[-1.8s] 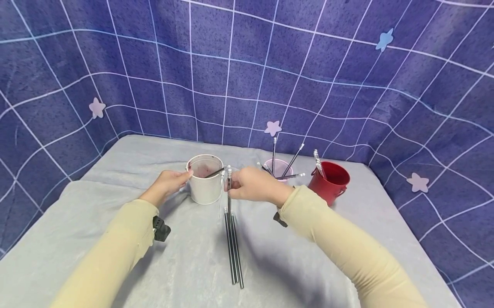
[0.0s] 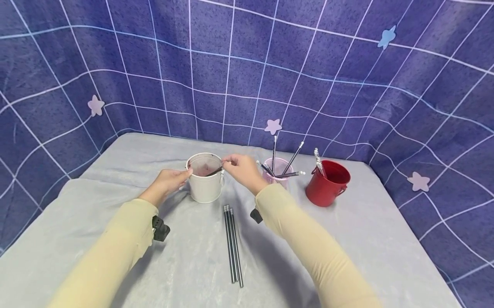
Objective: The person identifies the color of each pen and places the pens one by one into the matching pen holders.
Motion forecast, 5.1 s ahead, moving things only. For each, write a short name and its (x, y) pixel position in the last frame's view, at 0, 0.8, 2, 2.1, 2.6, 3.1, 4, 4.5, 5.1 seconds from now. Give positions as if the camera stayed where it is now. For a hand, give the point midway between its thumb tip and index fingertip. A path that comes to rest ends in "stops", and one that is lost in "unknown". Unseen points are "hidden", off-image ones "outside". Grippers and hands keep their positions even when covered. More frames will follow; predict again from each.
black pencil with white eraser: (236, 246) (236, 246) (236, 247) (236, 247) (239, 236) (234, 212) (232, 158) (223, 156) (215, 166)
right hand: (218, 163) (226, 177) (232, 241) (232, 240) (233, 230) (232, 215) (226, 164) (217, 158) (210, 167)

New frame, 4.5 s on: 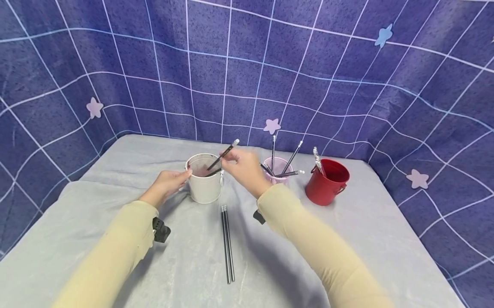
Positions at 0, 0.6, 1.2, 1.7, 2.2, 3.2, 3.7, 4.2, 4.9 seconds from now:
black pencil with white eraser: (222, 156) (214, 166) (216, 170) hidden hidden hidden hidden hidden hidden
black pencil with white eraser: (229, 244) (229, 244) (229, 244) (229, 244) (229, 244) (229, 243) (228, 238) (235, 230) (234, 217)
right hand: (216, 158) (209, 168) (215, 167) (222, 168) (224, 203) (227, 245) (225, 240) (229, 234) (231, 223)

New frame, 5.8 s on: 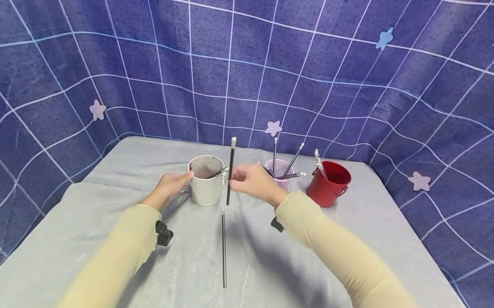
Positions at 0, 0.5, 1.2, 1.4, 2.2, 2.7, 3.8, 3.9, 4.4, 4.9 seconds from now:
black pencil with white eraser: (231, 171) (230, 141) (220, 164) (214, 171) hidden hidden hidden hidden hidden hidden
black pencil with white eraser: (224, 247) (224, 247) (224, 247) (224, 247) (224, 247) (224, 247) (227, 231) (227, 229) (223, 214) (230, 174)
right hand: (224, 184) (220, 152) (209, 167) (212, 167) (219, 193) (223, 236) (220, 221) (220, 220) (216, 209) (225, 171)

